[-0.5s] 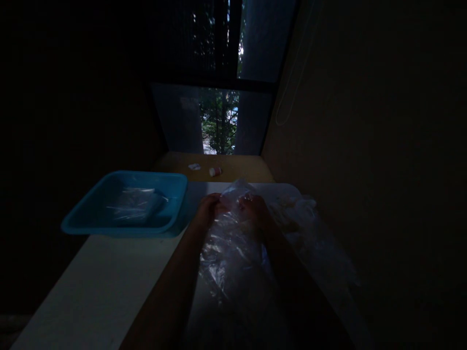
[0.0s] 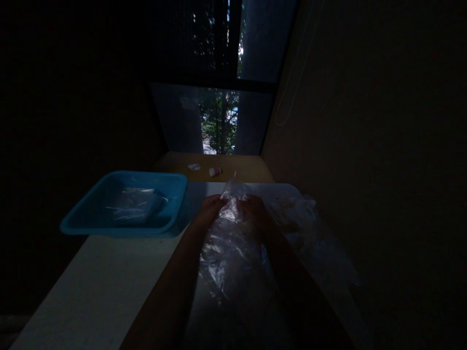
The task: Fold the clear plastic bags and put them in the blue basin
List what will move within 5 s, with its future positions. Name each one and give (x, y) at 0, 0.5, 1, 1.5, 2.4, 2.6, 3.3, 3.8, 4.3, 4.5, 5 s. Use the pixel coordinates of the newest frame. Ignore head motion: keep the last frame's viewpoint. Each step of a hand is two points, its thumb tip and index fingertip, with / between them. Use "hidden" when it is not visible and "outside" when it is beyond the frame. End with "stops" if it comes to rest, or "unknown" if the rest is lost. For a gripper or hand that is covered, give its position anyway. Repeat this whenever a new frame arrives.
small folded clear plastic bag: (232, 198) (231, 199) (234, 199) (234, 200) (233, 205) (233, 204) (234, 207) stops
left hand: (230, 200)/(229, 202) (230, 199)/(229, 203) (230, 199)/(231, 200) (226, 200)/(228, 197) (223, 204)/(224, 205) (223, 199)/(223, 192) (231, 203)/(229, 201) stops
right hand: (238, 201)/(240, 208) (237, 203)/(241, 208) (239, 201)/(239, 203) (241, 200)/(241, 203) (244, 199)/(244, 205) (241, 202)/(242, 191) (241, 198)/(240, 195) (239, 198)/(237, 198) (237, 201)/(237, 204) stops

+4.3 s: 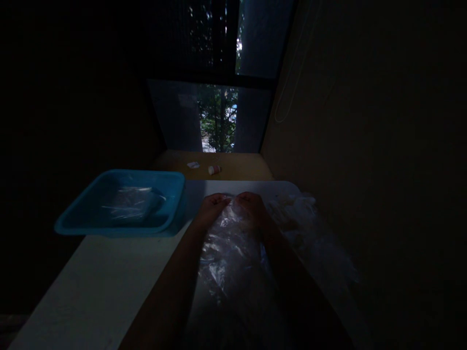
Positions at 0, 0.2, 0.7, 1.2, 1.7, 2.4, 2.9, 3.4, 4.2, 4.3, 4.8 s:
small folded clear plastic bag: (233, 208) (233, 209) (232, 209) (231, 207) (231, 206) (233, 201) (233, 198) stops
left hand: (232, 200)/(229, 203) (231, 200)/(229, 202) (229, 199)/(227, 202) (225, 197)/(224, 200) (222, 195)/(222, 199) (229, 198)/(228, 201) stops
right hand: (236, 199)/(236, 203) (235, 201)/(234, 203) (235, 200)/(235, 204) (238, 198)/(238, 203) (241, 196)/(241, 201) (242, 193)/(242, 199) (240, 194)/(242, 201) (243, 191)/(245, 201) stops

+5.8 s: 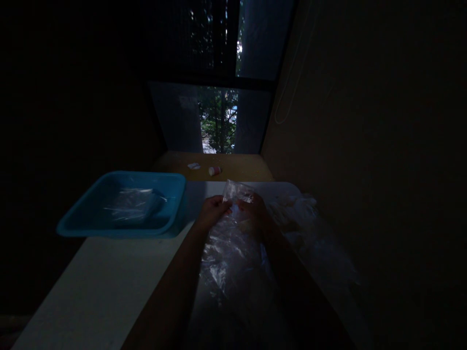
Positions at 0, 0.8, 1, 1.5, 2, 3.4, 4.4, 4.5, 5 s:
small folded clear plastic bag: (237, 197) (237, 197) (237, 198) (236, 197) (235, 198) (232, 208) stops

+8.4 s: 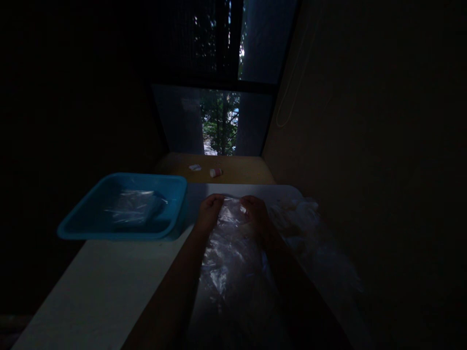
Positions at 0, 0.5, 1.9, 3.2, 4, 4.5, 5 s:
small folded clear plastic bag: (233, 210) (234, 209) (234, 204) (235, 201) stops

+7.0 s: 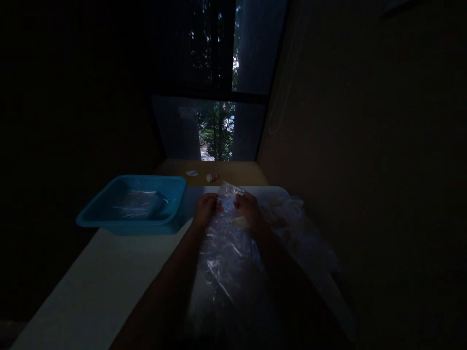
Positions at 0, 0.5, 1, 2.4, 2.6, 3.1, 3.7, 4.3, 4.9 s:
small folded clear plastic bag: (230, 197) (229, 192) (226, 181) (140, 209) (141, 208) (138, 207) (135, 205) stops
left hand: (217, 196)/(217, 196) (221, 190)/(221, 196) (197, 175)/(200, 169) (109, 208)/(124, 206) (114, 206)/(121, 210) (119, 204)/(124, 206) (99, 208)/(112, 196) (234, 251)/(235, 235) (215, 214)/(212, 216)
right hand: (236, 195)/(238, 201) (234, 192)/(237, 195) (231, 184)/(234, 185) (136, 204)/(142, 200) (147, 212)/(148, 207) unknown

